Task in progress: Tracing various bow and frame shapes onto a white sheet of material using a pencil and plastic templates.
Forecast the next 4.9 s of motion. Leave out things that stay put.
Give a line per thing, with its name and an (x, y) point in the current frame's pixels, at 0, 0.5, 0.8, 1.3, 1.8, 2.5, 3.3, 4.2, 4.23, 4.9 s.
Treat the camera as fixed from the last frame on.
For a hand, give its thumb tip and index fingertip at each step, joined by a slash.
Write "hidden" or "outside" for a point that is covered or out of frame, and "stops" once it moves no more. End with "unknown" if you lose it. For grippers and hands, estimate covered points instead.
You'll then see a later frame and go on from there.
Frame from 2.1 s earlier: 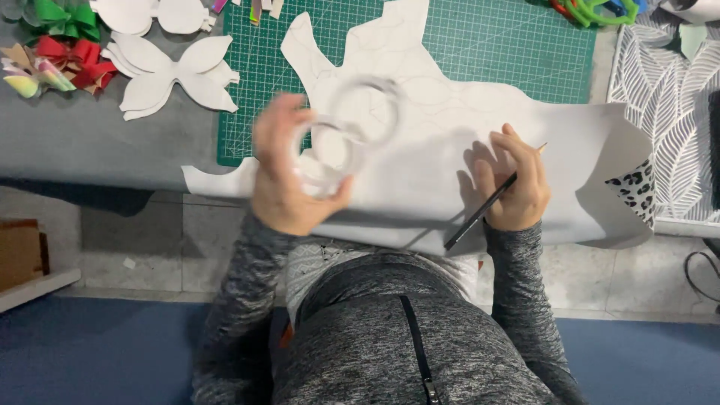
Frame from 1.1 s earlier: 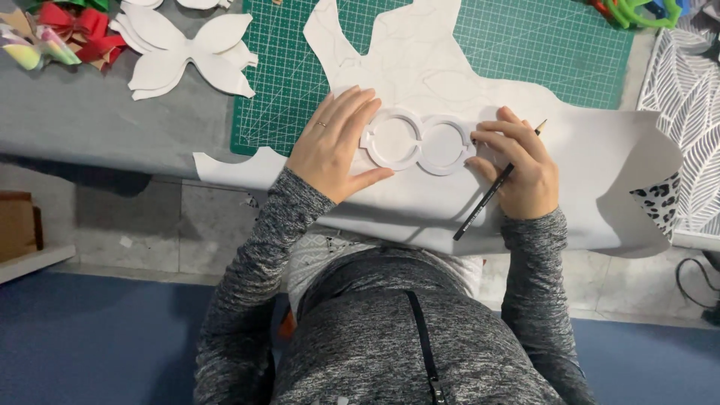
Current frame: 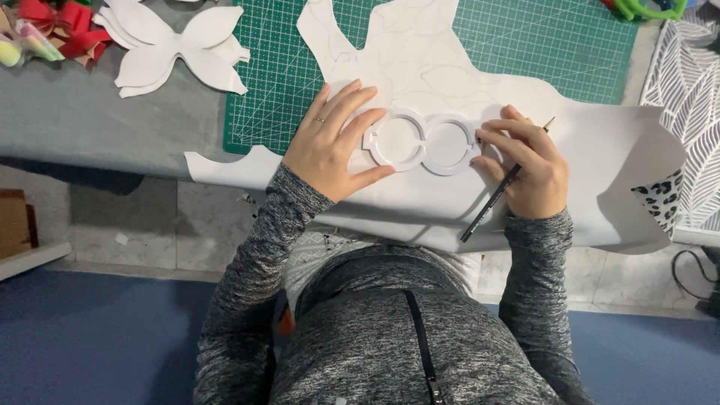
black pencil: (507, 180) (506, 179) (506, 180) (507, 179) (503, 175) (506, 174) (506, 175) (505, 107) (499, 110) (468, 121)
left hand: (394, 170)/(380, 111) (391, 167)/(378, 110) (389, 168)/(377, 110) (393, 172)/(378, 113) (393, 161)/(378, 102) (394, 166)/(379, 107) (395, 169)/(402, 105) stops
right hand: (475, 160)/(483, 133) (472, 159)/(481, 132) (472, 158)/(481, 132) (472, 158)/(481, 132) (475, 149)/(482, 123) (473, 154)/(481, 126) (473, 153)/(481, 127) (423, 116)/(449, 107) (416, 117)/(442, 110) (395, 126)/(418, 122)

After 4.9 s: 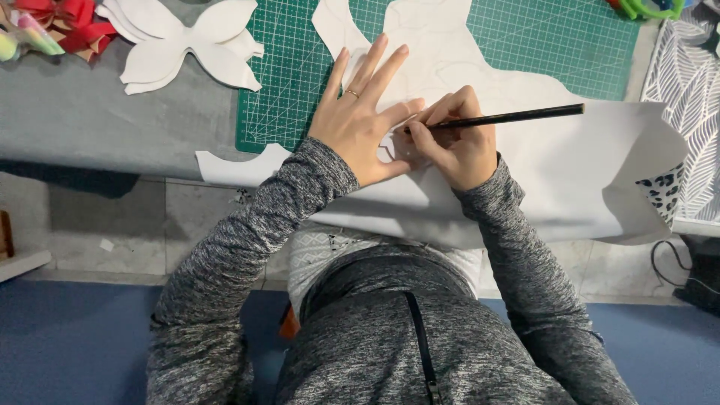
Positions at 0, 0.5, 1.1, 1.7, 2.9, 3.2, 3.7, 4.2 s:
black pencil: (491, 119) (489, 126) (494, 179) (529, 161) (552, 157) (553, 177) (572, 168) (486, 141)
right hand: (415, 124)/(439, 120) (415, 125)/(439, 122) (442, 134)/(463, 140) (458, 130)/(482, 136) (492, 119)/(515, 125) (500, 129)/(517, 139) (505, 127)/(528, 128) (414, 130)/(439, 128)

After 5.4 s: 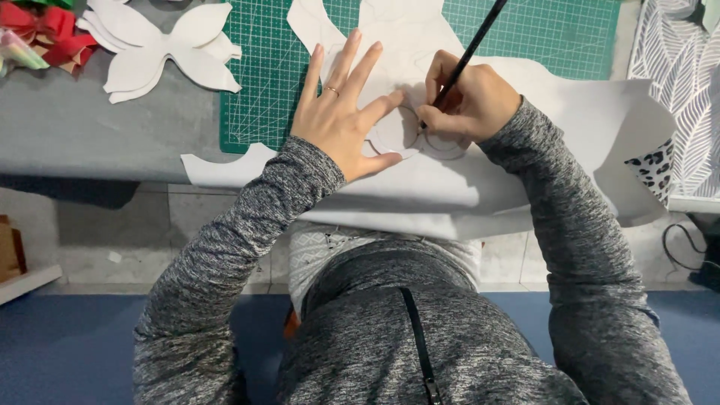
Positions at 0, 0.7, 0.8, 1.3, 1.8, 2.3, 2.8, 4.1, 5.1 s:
black pencil: (465, 60) (525, 61) (533, 95) (514, 137) (525, 109) (506, 65) (518, 66) (534, 135) (533, 147)
left hand: (394, 158)/(394, 99) (393, 157)/(395, 98) (394, 157)/(394, 98) (393, 156)/(396, 96) (394, 158)/(396, 97) (393, 158)/(398, 99) (393, 155)/(398, 97) (353, 150)/(358, 115) (351, 145)/(353, 114)
right hand: (422, 115)/(439, 99) (449, 98)/(467, 92) (453, 110)/(474, 107) (446, 124)/(466, 124) (453, 134)/(475, 127) (466, 114)/(481, 97) (477, 101)/(491, 93) (458, 119)/(483, 120) (460, 120)/(482, 127)

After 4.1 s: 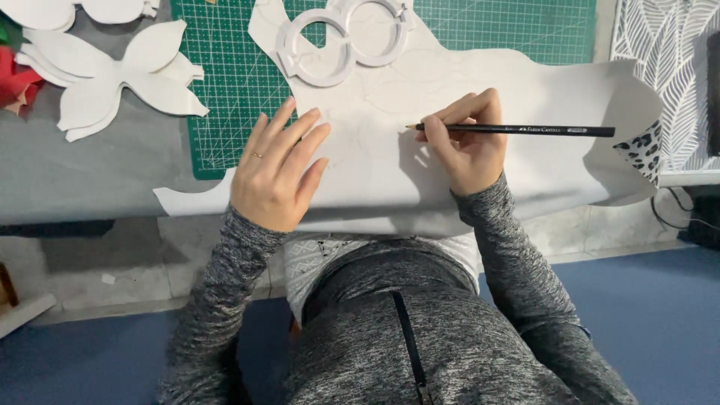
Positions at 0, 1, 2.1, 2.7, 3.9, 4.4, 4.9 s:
black pencil: (511, 129) (511, 142) (511, 145) (561, 138) (559, 142) (452, 129) (455, 135)
right hand: (431, 119)/(457, 117) (433, 119)/(457, 125) (433, 124)/(458, 129) (482, 117)/(506, 120) (484, 117)/(506, 124) (380, 122)/(404, 122) (379, 124)/(403, 125)

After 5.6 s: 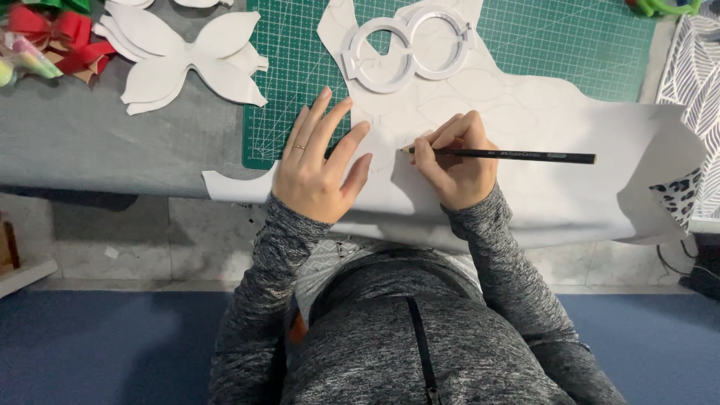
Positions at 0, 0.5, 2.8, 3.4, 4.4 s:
black pencil: (497, 154) (544, 135) (593, 44) (603, 172) (630, 174)
yellow plastic bow template: hidden hidden outside (550, 110) (591, 103)
left hand: (365, 156)/(364, 126) (363, 154)/(363, 126) (295, 137)/(309, 125) (306, 121)/(308, 116) (376, 158)/(309, 95)
right hand: (422, 139)/(445, 143) (518, 58)/(511, 51) outside (586, 140)/(607, 127) (618, 138)/(644, 135)

